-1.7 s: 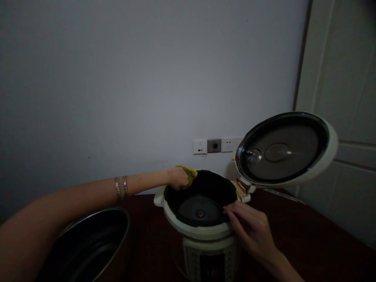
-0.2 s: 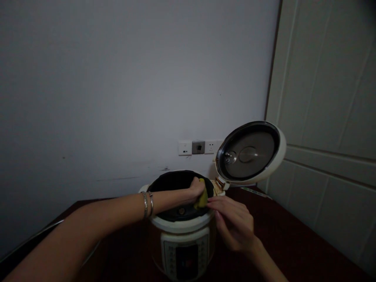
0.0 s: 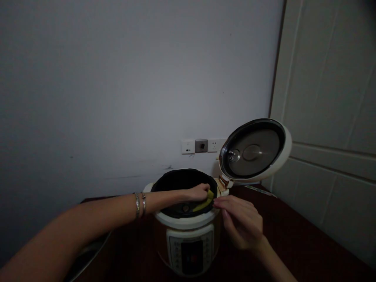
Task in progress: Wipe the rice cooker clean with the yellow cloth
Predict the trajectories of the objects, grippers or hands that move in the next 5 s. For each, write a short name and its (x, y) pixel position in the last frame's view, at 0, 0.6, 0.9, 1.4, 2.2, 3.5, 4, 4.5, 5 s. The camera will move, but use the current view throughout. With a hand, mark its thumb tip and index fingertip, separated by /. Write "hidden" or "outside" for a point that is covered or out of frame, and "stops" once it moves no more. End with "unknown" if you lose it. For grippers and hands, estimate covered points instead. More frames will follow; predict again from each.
yellow cloth with black trim: (205, 203) (163, 199) (164, 187) (182, 180) (190, 152) (154, 190) (170, 216) (204, 207) (184, 182)
left hand: (205, 197)/(210, 195) (165, 196)/(175, 203) (165, 176)/(177, 178) (181, 170)/(194, 164) (148, 185)/(152, 183) (142, 185)/(149, 181) (145, 185)/(153, 183) stops
right hand: (225, 212)/(214, 208) (218, 203)/(211, 200) (218, 203)/(211, 199) (190, 183)/(188, 173) (193, 158)/(192, 151) (165, 197)/(152, 200) (192, 219)/(163, 222) (218, 207)/(198, 203) unknown

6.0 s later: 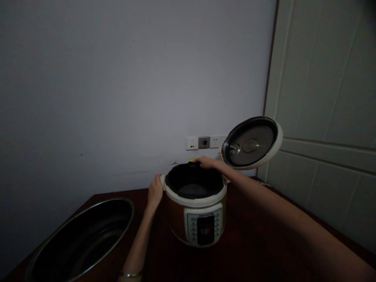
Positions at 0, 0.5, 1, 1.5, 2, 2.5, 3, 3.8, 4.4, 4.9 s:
yellow cloth with black trim: (194, 163) (205, 166) (211, 169) (213, 168) (208, 169) (215, 181) (179, 187) (175, 160) (167, 172) (176, 187)
right hand: (201, 165)/(193, 166) (206, 171)/(205, 170) (216, 175)/(213, 174) (221, 172)/(215, 170) (217, 170)/(212, 169) (216, 196)/(210, 190) (176, 205)/(172, 199) (178, 163)/(177, 165) (168, 177)/(164, 177) (182, 192)/(176, 194)

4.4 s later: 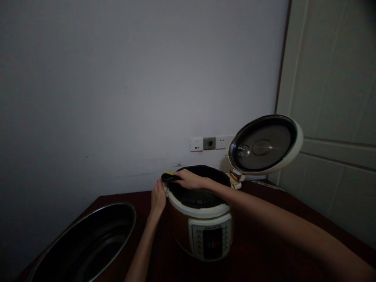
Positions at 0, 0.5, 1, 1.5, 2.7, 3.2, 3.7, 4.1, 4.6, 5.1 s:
yellow cloth with black trim: (170, 177) (180, 195) (212, 204) (189, 147) (213, 170) (213, 191) (185, 196) (208, 183) (239, 192) (224, 225)
right hand: (172, 182)/(167, 183) (186, 202)/(180, 203) (219, 204)/(211, 204) (199, 153)/(190, 148) (221, 176)/(216, 176) (221, 200)/(218, 199) (177, 212)/(175, 208) (222, 197)/(205, 181) (251, 189)/(240, 180) (233, 214)/(220, 207)

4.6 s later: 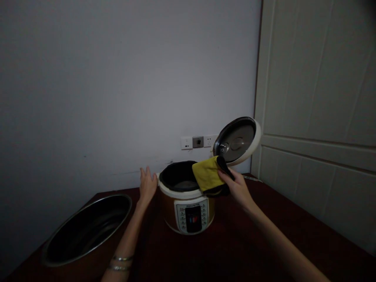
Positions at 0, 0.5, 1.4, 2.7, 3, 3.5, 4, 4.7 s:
yellow cloth with black trim: (210, 175) (195, 197) (162, 152) (168, 165) (162, 170) (151, 159) (158, 172) (148, 178)
left hand: (156, 173)/(151, 167) (182, 185)/(181, 175) (159, 148)/(156, 148) (167, 169)/(163, 174) (162, 173)/(157, 179) (149, 156)/(149, 159) (159, 175)/(156, 178) (151, 172)/(150, 174)
right hand: (217, 172)/(212, 167) (200, 187)/(195, 186) (210, 194)/(205, 190) (207, 192)/(202, 183) stops

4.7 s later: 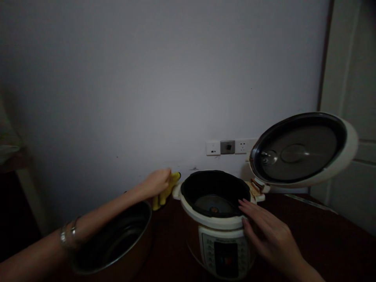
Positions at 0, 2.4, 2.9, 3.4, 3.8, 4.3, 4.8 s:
yellow cloth with black trim: (168, 189) (178, 186) (172, 224) (206, 258) (249, 231) (245, 170) hidden
left hand: (171, 182)/(170, 184) (177, 192)/(180, 196) (180, 208)/(178, 216) (203, 228)/(212, 225) (184, 195)/(191, 183) (173, 183)/(176, 182) (177, 184)/(180, 182)
right hand: (246, 222)/(239, 209) (247, 222)/(238, 210) (248, 220)/(239, 209) (213, 261)/(209, 226) (251, 218)/(247, 210) (247, 168)/(243, 164) unknown

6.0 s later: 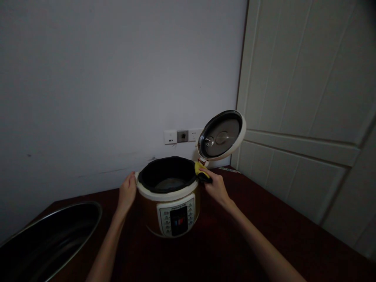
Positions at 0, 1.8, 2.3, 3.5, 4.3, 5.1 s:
yellow cloth with black trim: (202, 172) (189, 161) (194, 164) (189, 160) (216, 180) (208, 170)
right hand: (206, 182)/(198, 171) (192, 163)/(191, 161) (201, 168)/(199, 168) (195, 164)/(193, 162) (221, 182)/(214, 171) (210, 174)/(206, 165)

